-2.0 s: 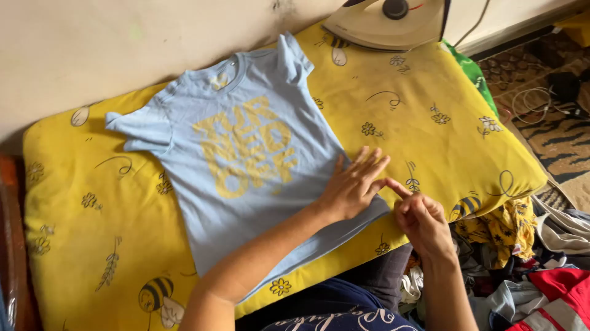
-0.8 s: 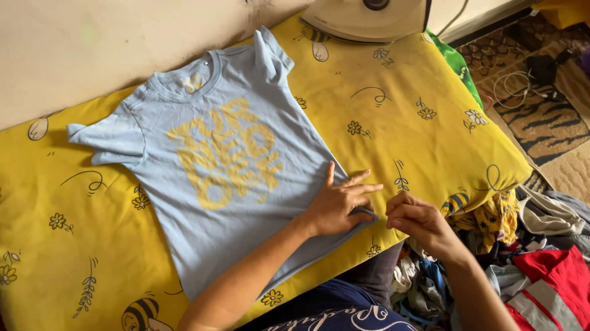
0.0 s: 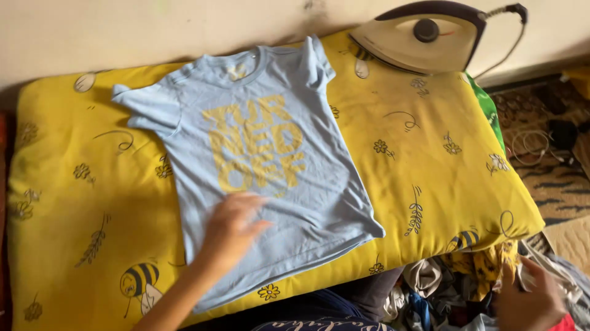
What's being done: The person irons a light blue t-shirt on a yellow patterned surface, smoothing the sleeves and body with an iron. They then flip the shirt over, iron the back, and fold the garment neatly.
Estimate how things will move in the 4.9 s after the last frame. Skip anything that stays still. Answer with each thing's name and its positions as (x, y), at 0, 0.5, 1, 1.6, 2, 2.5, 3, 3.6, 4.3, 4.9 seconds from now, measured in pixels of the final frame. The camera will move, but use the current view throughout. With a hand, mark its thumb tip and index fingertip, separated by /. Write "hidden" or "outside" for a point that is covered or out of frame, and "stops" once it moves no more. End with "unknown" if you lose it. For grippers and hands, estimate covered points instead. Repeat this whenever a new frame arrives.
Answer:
light blue t-shirt with yellow lettering: (260, 167) (256, 222) (260, 222) (269, 213) (261, 210) (255, 208) (256, 200) (255, 203) (258, 213) (270, 134)
cream and purple clothes iron: (421, 40) (421, 40) (421, 40) (421, 40) (416, 58) (321, 86) (347, 118) (353, 137) (444, 81) (444, 81)
left hand: (269, 228)/(261, 205) outside/(195, 318) (318, 90)/(309, 87) (319, 86)/(311, 83) (304, 76)/(277, 90) (273, 84)/(261, 94) (273, 81)/(266, 88) (259, 84)/(257, 64) (141, 139)/(129, 133) (146, 68)/(135, 65)
right hand: (501, 266)/(519, 257) (373, 267)/(356, 260) (330, 88)/(343, 90) (339, 99)/(351, 69) (422, 40)/(431, 30) (314, 62)/(300, 45) (339, 99)/(327, 81) (345, 118)/(333, 97) (378, 64)/(384, 40) (372, 24)/(383, 24)

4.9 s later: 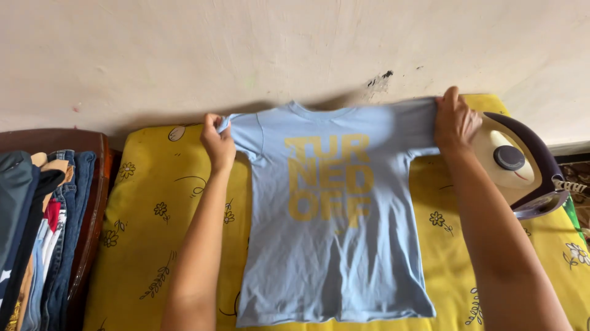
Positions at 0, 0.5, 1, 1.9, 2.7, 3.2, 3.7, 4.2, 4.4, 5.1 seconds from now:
light blue t-shirt with yellow lettering: (330, 195) (335, 198) (344, 239) (347, 238) (345, 243) (343, 240) stops
cream and purple clothes iron: (509, 165) (509, 165) (509, 165) (509, 165) (509, 165) (509, 165) (466, 191) (390, 181) (390, 212) (361, 178)
left hand: (227, 124)/(220, 121) (274, 282)/(257, 284) unknown
right hand: (434, 101)/(446, 102) (405, 263)/(420, 265) (451, 289)/(437, 274) (456, 146)/(471, 125) (445, 312)/(459, 291) (539, 170)/(569, 145) (479, 164)/(473, 132) (386, 151)/(383, 133) (390, 185)/(388, 166) (356, 150)/(354, 130)

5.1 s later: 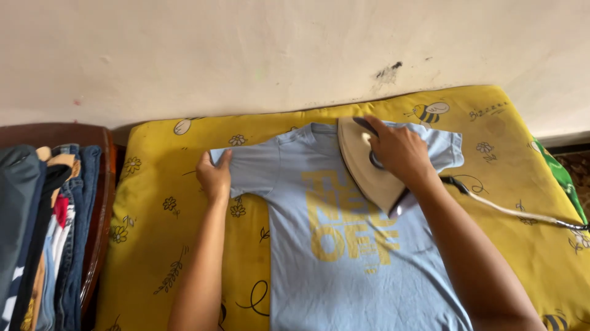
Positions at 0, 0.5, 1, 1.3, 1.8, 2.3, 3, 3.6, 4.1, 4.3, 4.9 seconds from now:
cream and purple clothes iron: (375, 165) (323, 164) (342, 176) (303, 153) (265, 151) (262, 155) (325, 195) (364, 224) (299, 223) (353, 265) (339, 251)
left hand: (229, 151)/(219, 155) (224, 149)/(219, 156) (222, 148)/(219, 156) (216, 148)/(216, 156) (227, 174)/(220, 183) (229, 191)/(222, 195) (260, 148)/(261, 142) (257, 187)/(249, 195) (275, 256)/(264, 254) (274, 258)/(263, 252) (272, 260)/(259, 247)
right hand: (371, 139)/(368, 119) (316, 145)/(305, 123) (330, 157)/(338, 143) (289, 148)/(291, 129) (248, 144)/(259, 127) (245, 148)/(255, 130) (315, 191)/(325, 173) (343, 208)/(359, 195) (283, 212)/(264, 195) (333, 249)/(312, 226) (317, 232)/(297, 213)

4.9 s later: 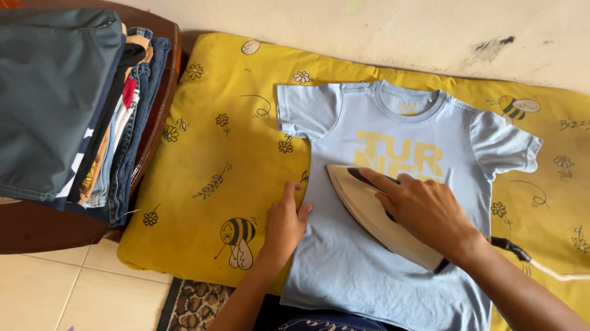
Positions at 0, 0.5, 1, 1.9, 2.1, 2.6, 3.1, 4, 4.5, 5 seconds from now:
light blue t-shirt with yellow lettering: (396, 202) (395, 197) (396, 205) (399, 202) (399, 202) (399, 202) (399, 202) (381, 199) (390, 141) (396, 147)
cream and purple clothes iron: (392, 214) (353, 204) (335, 221) (463, 178) (482, 310) (489, 280) (498, 202) outside stops
left hand: (310, 205)/(301, 189) (303, 263)/(288, 223) (296, 268)/(280, 224) (418, 132)/(420, 110) (417, 135)/(420, 110) (417, 135)/(420, 110) (416, 128)/(417, 99) (329, 97)/(321, 90) (330, 74)/(325, 42) (299, 236)/(307, 219)
right hand: (376, 188)/(359, 165) (339, 188)/(322, 163) (323, 212)/(309, 179) (480, 143)/(479, 126) (497, 287)/(502, 241) (511, 258)/(517, 219) (521, 177)/(522, 152) (447, 121)/(454, 116) (458, 88)/(476, 63) (472, 273)/(475, 245)

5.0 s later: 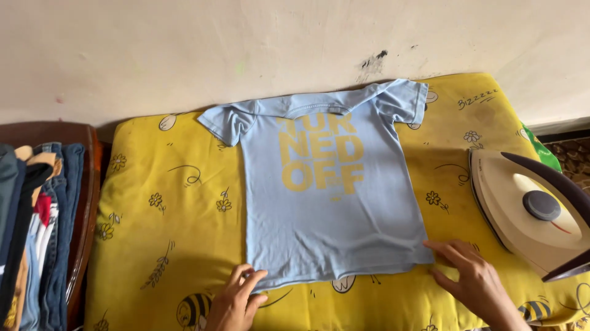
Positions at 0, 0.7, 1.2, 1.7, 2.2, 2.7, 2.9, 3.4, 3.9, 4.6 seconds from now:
light blue t-shirt with yellow lettering: (324, 175) (327, 188) (327, 188) (327, 188) (326, 184) (324, 180) (321, 193) (323, 185) (322, 183) (321, 181)
cream and purple clothes iron: (535, 213) (535, 213) (535, 213) (438, 171) (391, 245) (341, 195) (299, 164) (296, 201) (333, 251) (355, 259)
left hand: (262, 293)/(264, 273) (333, 224)/(326, 192) (391, 273)/(387, 229) (302, 285)/(296, 261) (250, 276)/(240, 256) (249, 286)/(231, 254) (245, 291)/(224, 259) (244, 295)/(217, 261) (242, 298)/(214, 266) (240, 305)/(208, 269)
right hand: (434, 271)/(427, 242) (342, 196)/(354, 163) (494, 229)/(520, 205) (419, 159)/(449, 149) (379, 250)/(391, 227) (326, 188)/(352, 173) (275, 161)/(299, 145) (289, 181)/(297, 177) (306, 243)/(326, 223) (331, 263)/(355, 242)

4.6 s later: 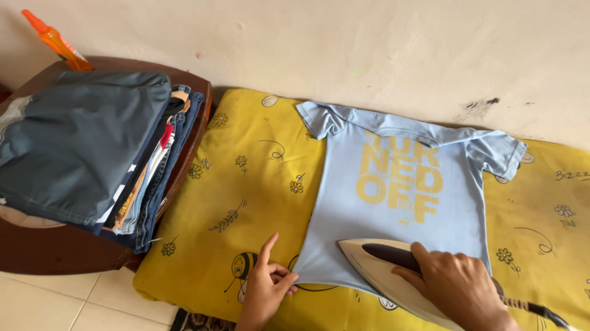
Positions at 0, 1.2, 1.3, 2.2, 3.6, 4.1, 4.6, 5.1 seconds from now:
light blue t-shirt with yellow lettering: (398, 196) (402, 198) (402, 198) (402, 198) (401, 268) (394, 267) (480, 226) (501, 63)
cream and purple clothes iron: (415, 279) (439, 215) (455, 234) (489, 201) outside stops
left hand: (296, 277)/(276, 234) (359, 292)/(357, 249) (355, 296)/(351, 250) (351, 297)/(353, 251) (374, 303)/(382, 309) (417, 172)/(416, 163) (363, 91)/(361, 80) (371, 7)/outside
right hand: (393, 272)/(422, 262) (418, 206)/(441, 198) (436, 225)/(456, 215) (473, 173)/(502, 181) outside unknown

